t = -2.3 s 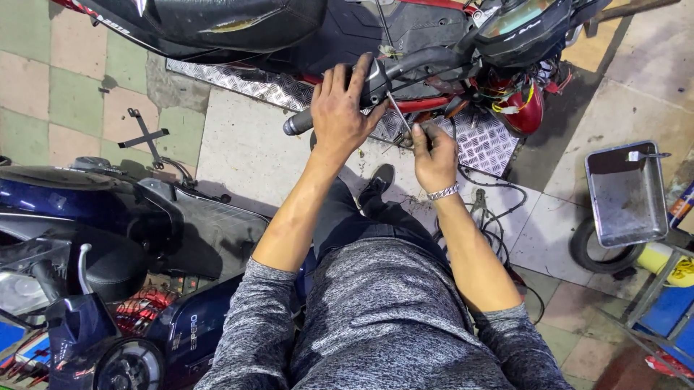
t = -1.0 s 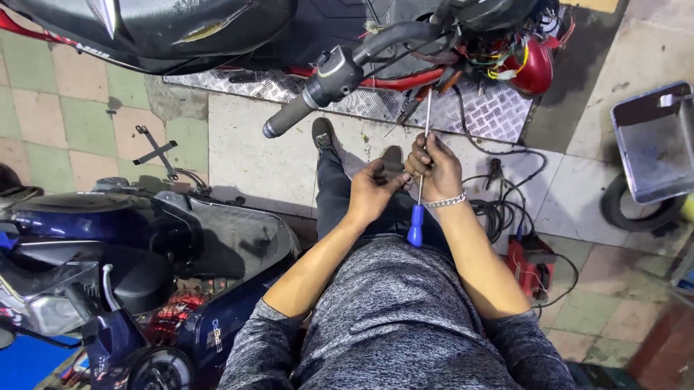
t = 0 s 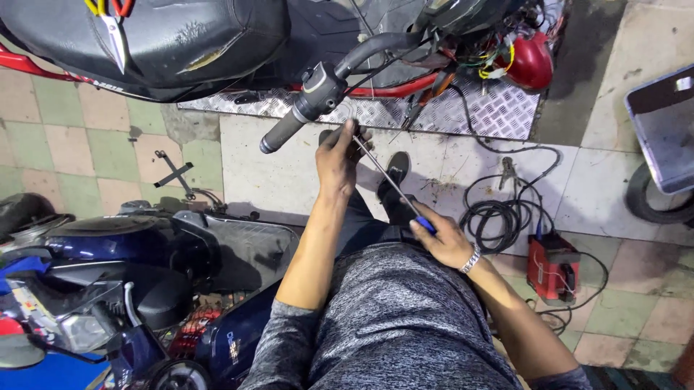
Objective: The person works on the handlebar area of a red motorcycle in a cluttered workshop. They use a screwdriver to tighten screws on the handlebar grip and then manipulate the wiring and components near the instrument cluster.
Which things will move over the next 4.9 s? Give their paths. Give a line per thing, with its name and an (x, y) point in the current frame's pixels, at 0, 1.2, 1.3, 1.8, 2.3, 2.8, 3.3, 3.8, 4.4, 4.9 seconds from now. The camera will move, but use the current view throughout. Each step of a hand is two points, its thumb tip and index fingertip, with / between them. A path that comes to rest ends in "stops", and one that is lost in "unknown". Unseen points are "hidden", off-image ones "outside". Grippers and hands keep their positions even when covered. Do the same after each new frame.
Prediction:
long blue-handled screwdriver: (399, 191) (400, 174) (398, 165) (399, 149) (391, 138) (401, 136) (401, 133) (403, 137) (406, 133) (402, 131)
left hand: (352, 123)/(356, 126) (359, 115)/(361, 120) (358, 109)/(358, 112) (351, 100)/(351, 101) (363, 105)/(363, 106) (371, 105)/(366, 102) (346, 105)/(312, 61) (347, 102)/(322, 58) (347, 103)/(320, 61) (345, 104)/(318, 63)
right hand: (412, 227)/(408, 208) (413, 210)/(409, 198) (414, 197)/(410, 182) (419, 175)/(412, 156) (413, 168)/(407, 152) (397, 133)/(399, 135) (390, 131)/(395, 132) (388, 131)/(395, 131) (387, 123)/(394, 122) (387, 118)/(391, 122)

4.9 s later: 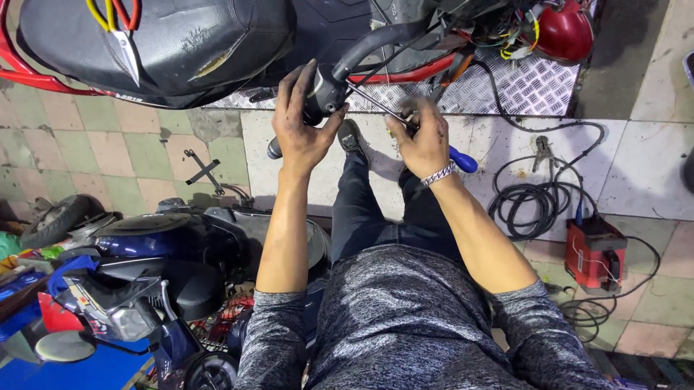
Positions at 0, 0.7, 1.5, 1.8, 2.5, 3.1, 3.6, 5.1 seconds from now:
long blue-handled screwdriver: (412, 127) (412, 125) (408, 132) (397, 123) (409, 129) (407, 139) (409, 137) (411, 146)
left hand: (345, 105)/(312, 65) (344, 106)/(311, 66) (340, 112)/(295, 84) (377, 117)/(378, 114) (344, 114)/(303, 64) (348, 107)/(322, 63) (347, 107)/(324, 63) (357, 104)/(321, 63)
right hand: (395, 114)/(400, 117) (385, 117)/(396, 108) (383, 111)/(383, 122) (389, 113)/(396, 83) (446, 163)/(451, 149) (436, 156)/(441, 172) (433, 154)/(434, 168) (437, 169)/(441, 182)

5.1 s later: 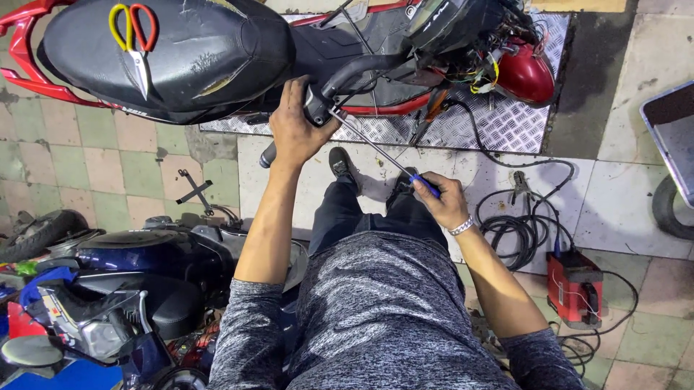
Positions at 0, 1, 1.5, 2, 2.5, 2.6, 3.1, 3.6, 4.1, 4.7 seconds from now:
long blue-handled screwdriver: (390, 159) (383, 163) (387, 160) (386, 171) (360, 161) (340, 130) (347, 71) (360, 67) stops
black instrument cluster with blue display: (450, 22) (450, 22) (450, 22) (450, 22) (450, 22) (450, 22) (450, 22) (450, 22) (462, 18) (560, 22)
left hand: (342, 117)/(313, 81) (340, 113)/(312, 76) (337, 118)/(310, 77) (336, 123)/(304, 77) (355, 153)/(363, 164) (348, 149)/(354, 153) (342, 105)/(341, 100) (353, 85)/(358, 80) (302, 141)/(294, 131) (415, 133)/(412, 143)
right hand: (414, 180)/(417, 193) (411, 179)/(410, 199) (410, 182)/(411, 173) (412, 189)/(406, 206) (363, 167)/(366, 169) (355, 162)/(357, 165) (385, 78)/(396, 82) (477, 124)/(483, 120) (444, 29)/outside (563, 28)/(566, 9)

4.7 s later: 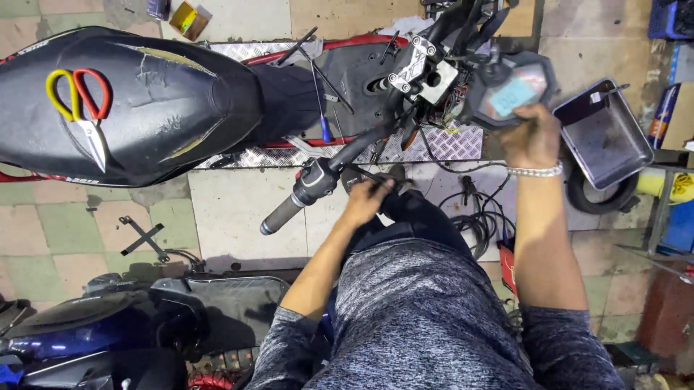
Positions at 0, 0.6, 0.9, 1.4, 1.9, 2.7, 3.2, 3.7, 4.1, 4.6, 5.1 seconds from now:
black instrument cluster with blue display: (512, 92) (585, 94) (572, 87) (563, 75) (540, 89) (415, 81) (421, 87) stops
multicolored wiring bundle with connectors: (455, 103) (455, 103) (455, 103) (455, 103) (455, 103) (455, 103) (455, 103) (447, 124) (446, 119) (450, 120) (439, 127)
left hand: (398, 179)/(393, 185) (418, 128)/(424, 129) (433, 120)/(433, 122) (407, 147)/(416, 131) (401, 113)/(401, 114) (454, 105)/(404, 32) (434, 99)/(405, 58) (466, 141)/(445, 120) (436, 140)/(434, 134) (450, 153)/(439, 142) (442, 139)/(413, 137)
right hand: (519, 103)/(515, 82) (596, 112)/(586, 92) (591, 98)/(581, 84) (586, 85)/(579, 73) (565, 96)/(553, 80) (452, 105)/(465, 76) (504, 129)/(510, 116) (478, 155)/(469, 126) (495, 144)/(485, 126) (483, 143)/(474, 132) (493, 134)/(487, 129)

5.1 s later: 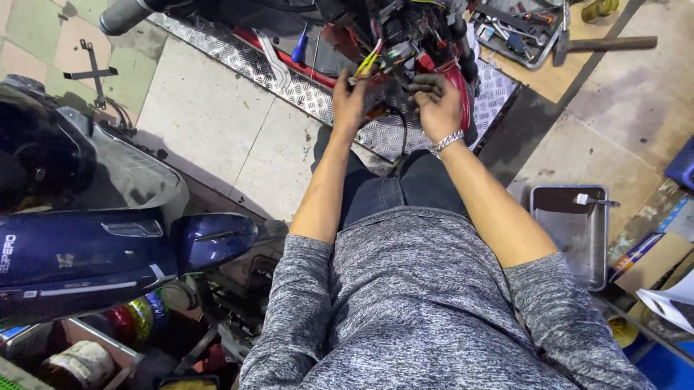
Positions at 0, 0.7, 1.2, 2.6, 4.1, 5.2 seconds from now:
multicolored wiring bundle with connectors: (374, 60) (380, 60) (390, 51) (415, 30) (391, 38) (393, 40)
left hand: (369, 74)/(350, 66) (358, 73)/(350, 57) (370, 22)/(366, 19) (421, 44)/(426, 16) (400, 30)/(386, 38) (401, 22)/(386, 38)
right hand: (419, 94)/(414, 81) (407, 101)/(400, 90) (417, 54)/(428, 11) (454, 29)/(452, 14) (413, 25)/(418, 31) (399, 25)/(402, 29)

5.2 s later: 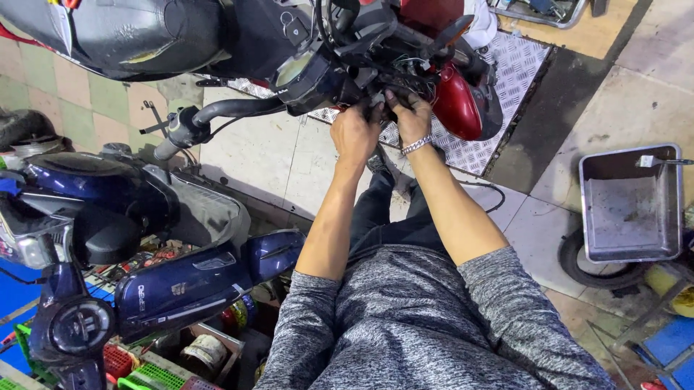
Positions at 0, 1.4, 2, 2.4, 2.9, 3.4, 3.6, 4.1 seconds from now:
multicolored wiring bundle with connectors: (385, 95) (373, 107) stops
left hand: (380, 106)/(371, 117) (329, 202)/(322, 194) (489, 243)/(525, 212) outside outside outside outside (516, 205)/(497, 198)
right hand: (384, 91)/(389, 91) (321, 183)/(326, 178) (532, 210)/(512, 177) (652, 184)/(662, 177) outside outside outside (469, 177)/(462, 168)

